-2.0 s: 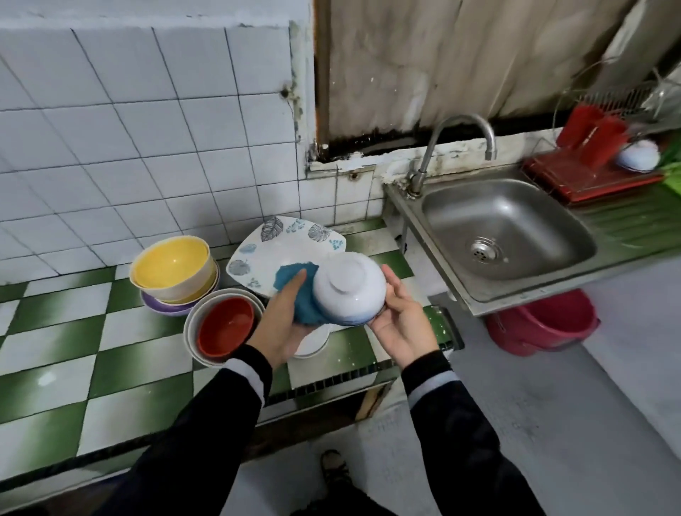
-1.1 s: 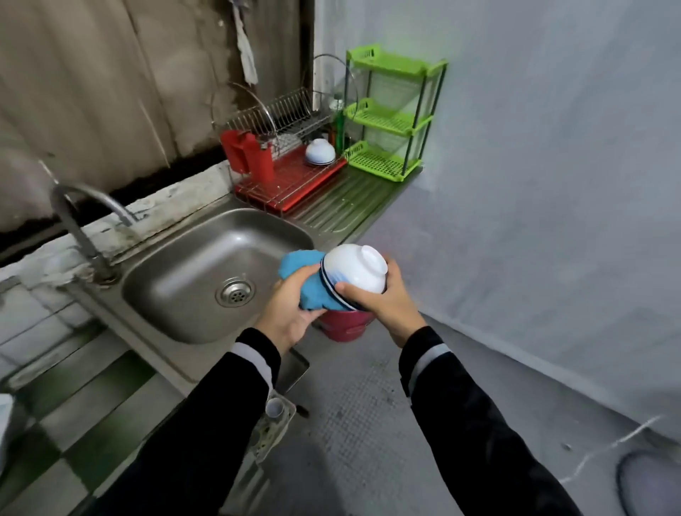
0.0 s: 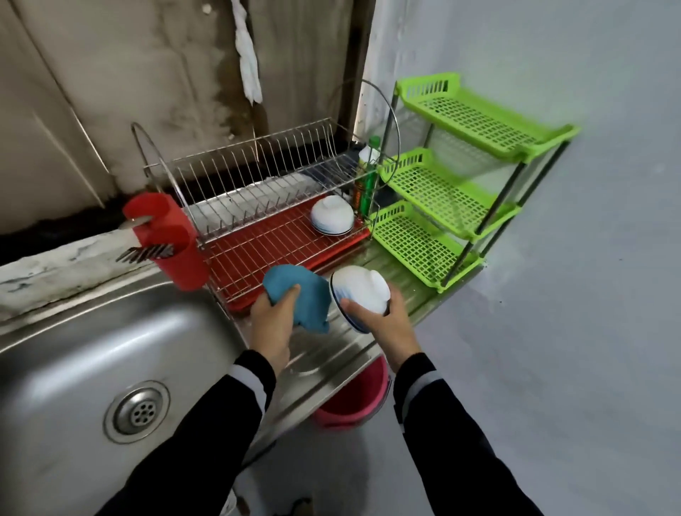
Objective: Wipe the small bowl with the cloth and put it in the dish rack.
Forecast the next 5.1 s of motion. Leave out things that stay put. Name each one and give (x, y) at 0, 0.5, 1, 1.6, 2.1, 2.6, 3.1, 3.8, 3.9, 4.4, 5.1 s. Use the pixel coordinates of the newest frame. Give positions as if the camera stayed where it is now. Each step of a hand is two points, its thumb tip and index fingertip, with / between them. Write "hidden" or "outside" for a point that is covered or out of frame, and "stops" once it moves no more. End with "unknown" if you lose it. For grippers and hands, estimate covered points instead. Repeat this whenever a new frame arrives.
blue cloth: (300, 294) (280, 262) (279, 255) (280, 270) (192, 376) outside outside hidden hidden hidden hidden
small white bowl with blue stripes: (360, 296) (327, 229) (297, 230) (304, 231) (304, 231) hidden hidden hidden hidden hidden hidden
left hand: (298, 286)/(295, 281) (274, 254)/(268, 252) (271, 248)/(268, 247) (274, 266)/(269, 263) (181, 375)/(179, 371) outside unknown
right hand: (344, 300)/(372, 279) (314, 234)/(331, 220) (283, 246)/(306, 212) (311, 255)/(319, 236) (240, 337)/(238, 319) outside outside outside outside outside outside

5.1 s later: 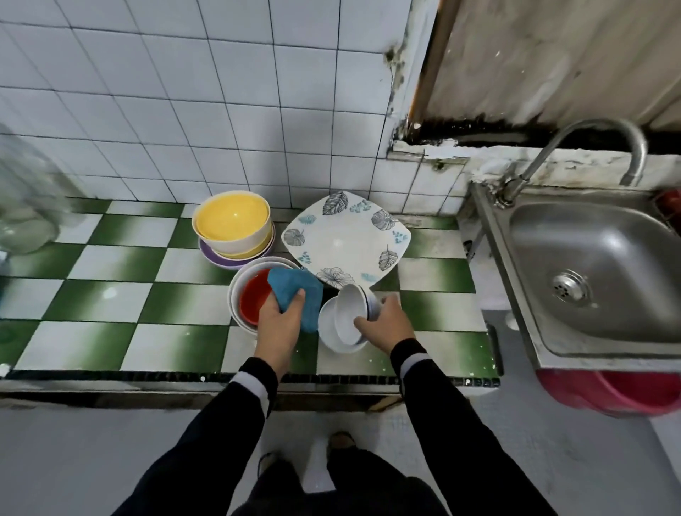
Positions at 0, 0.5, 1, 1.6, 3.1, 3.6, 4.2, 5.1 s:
blue cloth: (297, 293) (279, 283) (313, 265) (296, 266) (312, 291) (312, 276) (264, 263) (315, 282)
small white bowl with blue stripes: (356, 313) (357, 302) (332, 268) (303, 273) (294, 287) (304, 285) stops
left hand: (301, 288)/(297, 277) (285, 281)/(284, 269) (317, 294)/(320, 266) (313, 262)/(313, 256) (290, 301)/(306, 278) (321, 290)/(322, 281) (276, 273)/(270, 264) (315, 296)/(317, 285)
right hand: (358, 320)/(381, 305) (350, 329)/(375, 299) (322, 280)/(329, 267) (326, 254)/(299, 263) (326, 273)/(293, 276) (330, 269)/(302, 278) (317, 263)/(293, 270) (329, 264)/(299, 278)

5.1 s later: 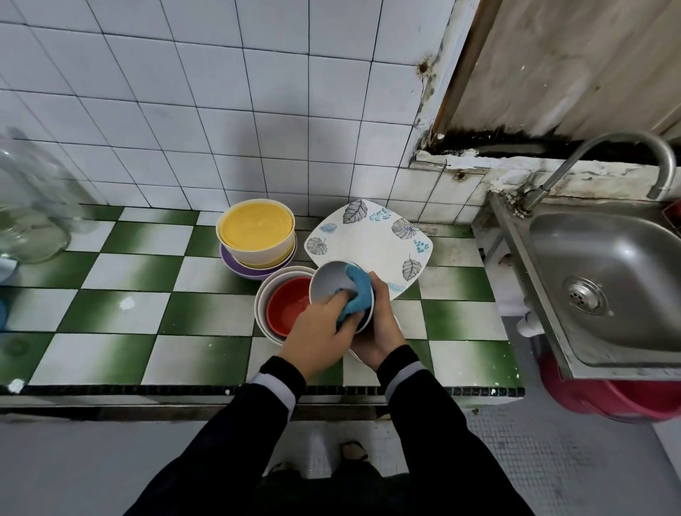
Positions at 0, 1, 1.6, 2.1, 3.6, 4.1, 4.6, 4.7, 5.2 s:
blue cloth: (356, 294) (336, 291) (327, 293) (344, 289) (341, 259) (330, 244) (353, 259) (325, 242) (313, 267)
small white bowl with blue stripes: (340, 295) (332, 308) (341, 300) (355, 293) (363, 286) (355, 292) (359, 297) (353, 292) (362, 257)
left hand: (359, 308)/(357, 296) (333, 306)/(338, 280) (331, 312)/(339, 293) (347, 276)/(353, 273) (345, 261)/(352, 265) (336, 260)/(339, 251) (349, 271)/(358, 254) (326, 255)/(333, 248) (331, 274)/(336, 265)
right hand: (367, 275)/(337, 289) (352, 286)/(325, 287) (349, 275)/(332, 280) (359, 264)/(338, 274) (360, 270)/(351, 271) (364, 276)/(356, 278) (362, 269)/(352, 273) (364, 265)/(359, 272) (385, 253)/(382, 246)

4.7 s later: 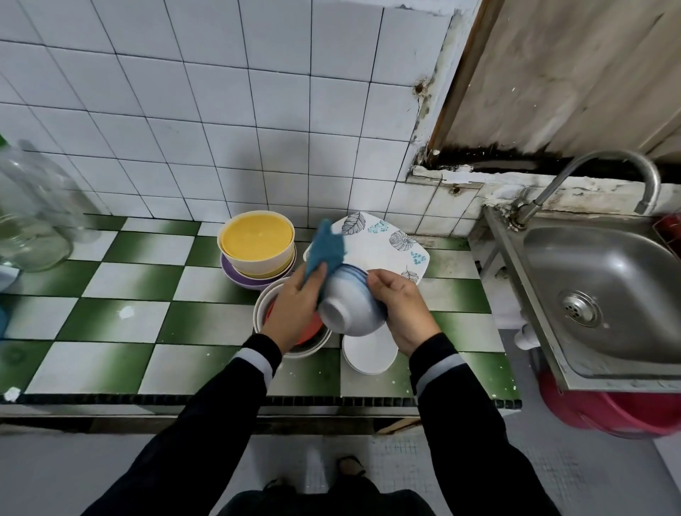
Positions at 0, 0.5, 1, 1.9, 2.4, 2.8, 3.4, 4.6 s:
blue cloth: (325, 252) (313, 276) (342, 268) (292, 262) (322, 265) (350, 268) (307, 277) (290, 258)
small white bowl with blue stripes: (351, 301) (360, 267) (365, 256) (342, 282) (354, 282) (354, 309) (351, 267) (332, 292)
left hand: (325, 265)/(332, 258) (330, 283)/(335, 275) (357, 295)/(352, 260) (288, 263)/(295, 255) (327, 273)/(327, 271) (346, 286)/(352, 264) (306, 273)/(315, 264) (301, 277)/(295, 254)
right hand: (362, 275)/(357, 282) (383, 264)/(380, 257) (367, 265)/(371, 269) (372, 271)/(369, 260) (377, 269)/(373, 267) (352, 279)/(343, 282) (379, 258)/(376, 251) (383, 280)/(369, 300)

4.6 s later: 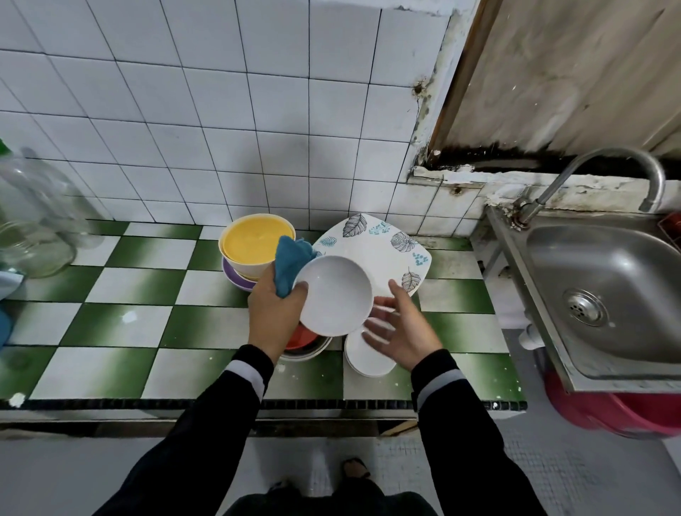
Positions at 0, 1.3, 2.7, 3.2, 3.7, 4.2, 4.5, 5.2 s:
blue cloth: (291, 262) (334, 310) (336, 329) (317, 322) (316, 314) (348, 321) (328, 309) (341, 307)
small white bowl with blue stripes: (333, 296) (344, 312) (329, 331) (350, 325) (328, 331) (344, 314) stops
left hand: (302, 281)/(296, 258) (349, 331)/(354, 310) (336, 346)/(343, 335) (306, 316)/(308, 301) (323, 310)/(320, 297) (347, 333)/(356, 321) (328, 330)/(336, 307) (344, 314)/(353, 297)
right hand: (385, 282)/(371, 303) (363, 291)/(342, 296) (344, 308)/(327, 315) (372, 302)/(335, 306) (339, 307)/(318, 312) (364, 288)/(333, 300) (362, 287)/(328, 295) (365, 287)/(331, 292)

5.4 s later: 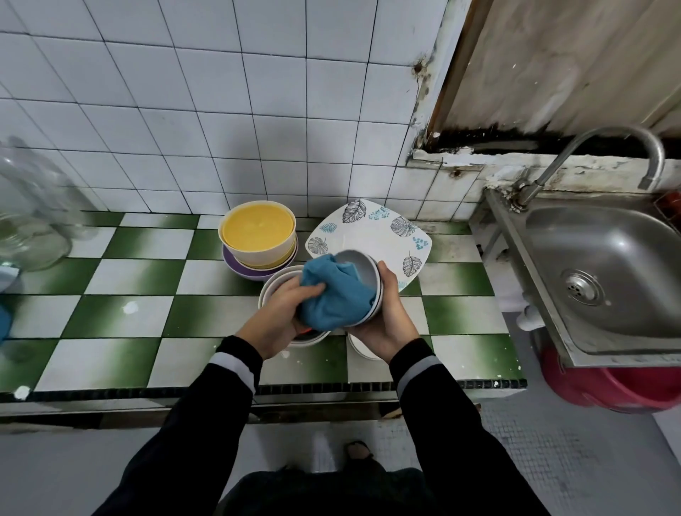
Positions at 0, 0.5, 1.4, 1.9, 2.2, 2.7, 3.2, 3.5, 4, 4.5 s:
blue cloth: (335, 293) (285, 277) (582, 374) outside outside outside outside outside outside outside
small white bowl with blue stripes: (353, 287) (364, 294) (679, 460) outside outside outside outside outside outside outside
left hand: (326, 287)/(337, 273) (299, 285)/(287, 263) (587, 396)/(585, 385) outside outside outside outside outside outside outside
right hand: (376, 262)/(340, 272) (387, 275)/(367, 276) (640, 445)/outside outside outside outside outside outside outside outside

